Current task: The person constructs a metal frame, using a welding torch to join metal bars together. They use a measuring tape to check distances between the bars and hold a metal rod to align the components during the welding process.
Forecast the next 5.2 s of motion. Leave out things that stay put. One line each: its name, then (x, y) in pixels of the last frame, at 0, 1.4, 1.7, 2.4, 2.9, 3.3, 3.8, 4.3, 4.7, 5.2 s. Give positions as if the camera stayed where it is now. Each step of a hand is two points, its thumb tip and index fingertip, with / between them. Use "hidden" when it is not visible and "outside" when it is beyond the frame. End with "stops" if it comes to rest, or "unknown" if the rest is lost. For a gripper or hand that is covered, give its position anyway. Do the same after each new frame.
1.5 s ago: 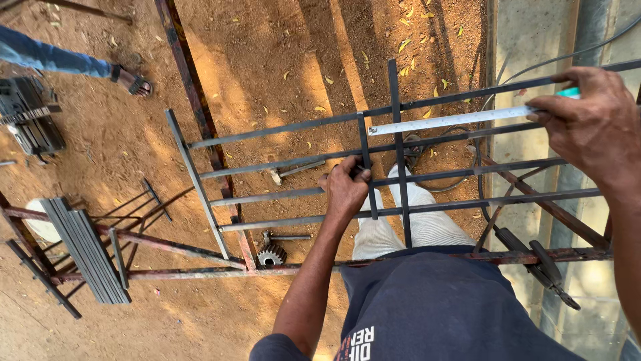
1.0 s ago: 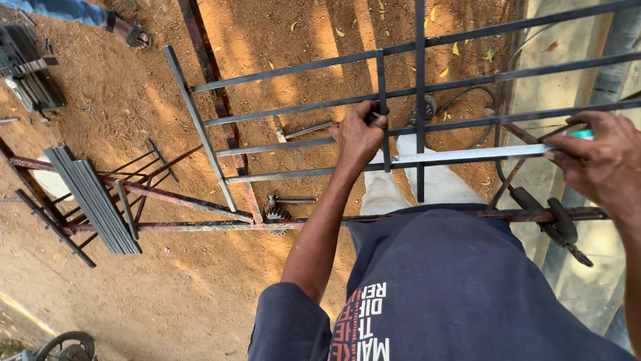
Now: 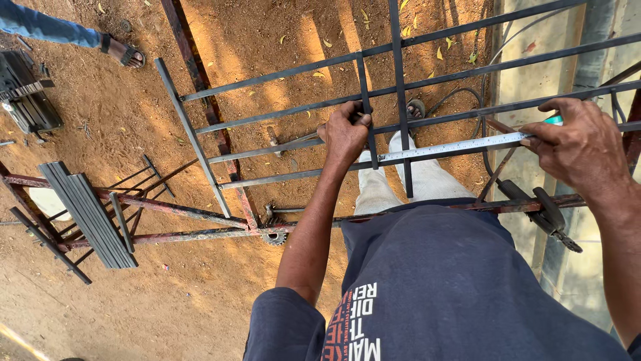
green tape measure: (552, 123) (399, 171) (338, 159) (353, 92) (354, 102) hidden hidden hidden hidden hidden
black welding electrode holder with rod: (536, 211) (536, 211) (536, 211) (552, 214) (566, 218) (598, 243) (510, 234) (499, 229) stops
left hand: (369, 119)/(368, 112) (373, 147)/(379, 143) (368, 160)/(352, 161) (376, 111)/(358, 94) (375, 111)/(363, 104) (371, 108)/(358, 108) (375, 111)/(360, 112) (371, 110)/(359, 111) stops
right hand: (533, 143)/(530, 134) (434, 194)/(434, 150) (493, 204)/(494, 202) (568, 194)/(559, 195) (572, 193)/(592, 210) (612, 235)/(602, 227) (455, 258)/(544, 209) (444, 254)/(532, 205) (445, 257)/(539, 206) (448, 259)/(534, 201)

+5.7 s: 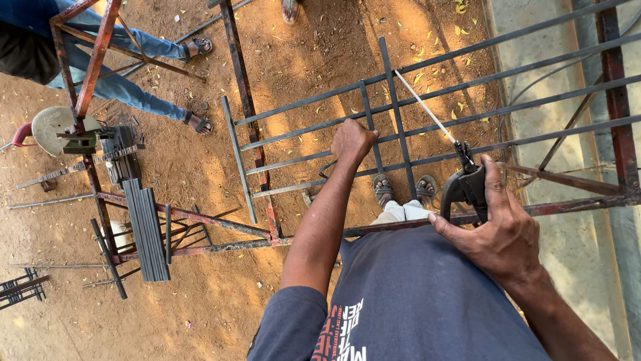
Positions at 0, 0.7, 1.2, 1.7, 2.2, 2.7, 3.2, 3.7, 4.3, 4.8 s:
black welding electrode holder with rod: (468, 187) (477, 183) (479, 179) outside outside outside outside outside outside outside
right hand: (434, 224)/(489, 156) (440, 221)/(497, 154) (444, 218)/(503, 148) (595, 169)/outside (600, 158)/outside (597, 147)/outside (611, 126)/outside (612, 126)/outside (618, 123)/outside (615, 122)/outside

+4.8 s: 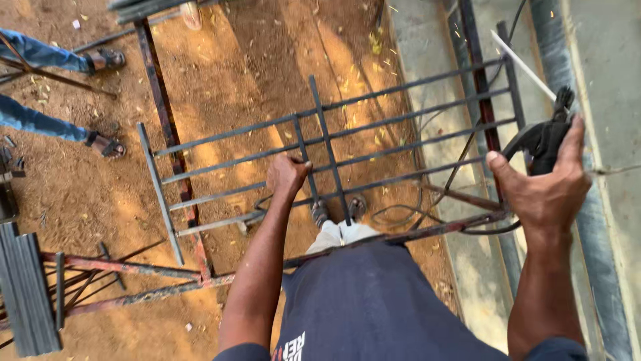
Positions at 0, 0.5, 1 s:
black welding electrode holder with rod: (546, 138) (533, 143) (537, 143)
right hand: (490, 156)/(580, 121) (486, 168)/(560, 133) (486, 163)/(570, 124)

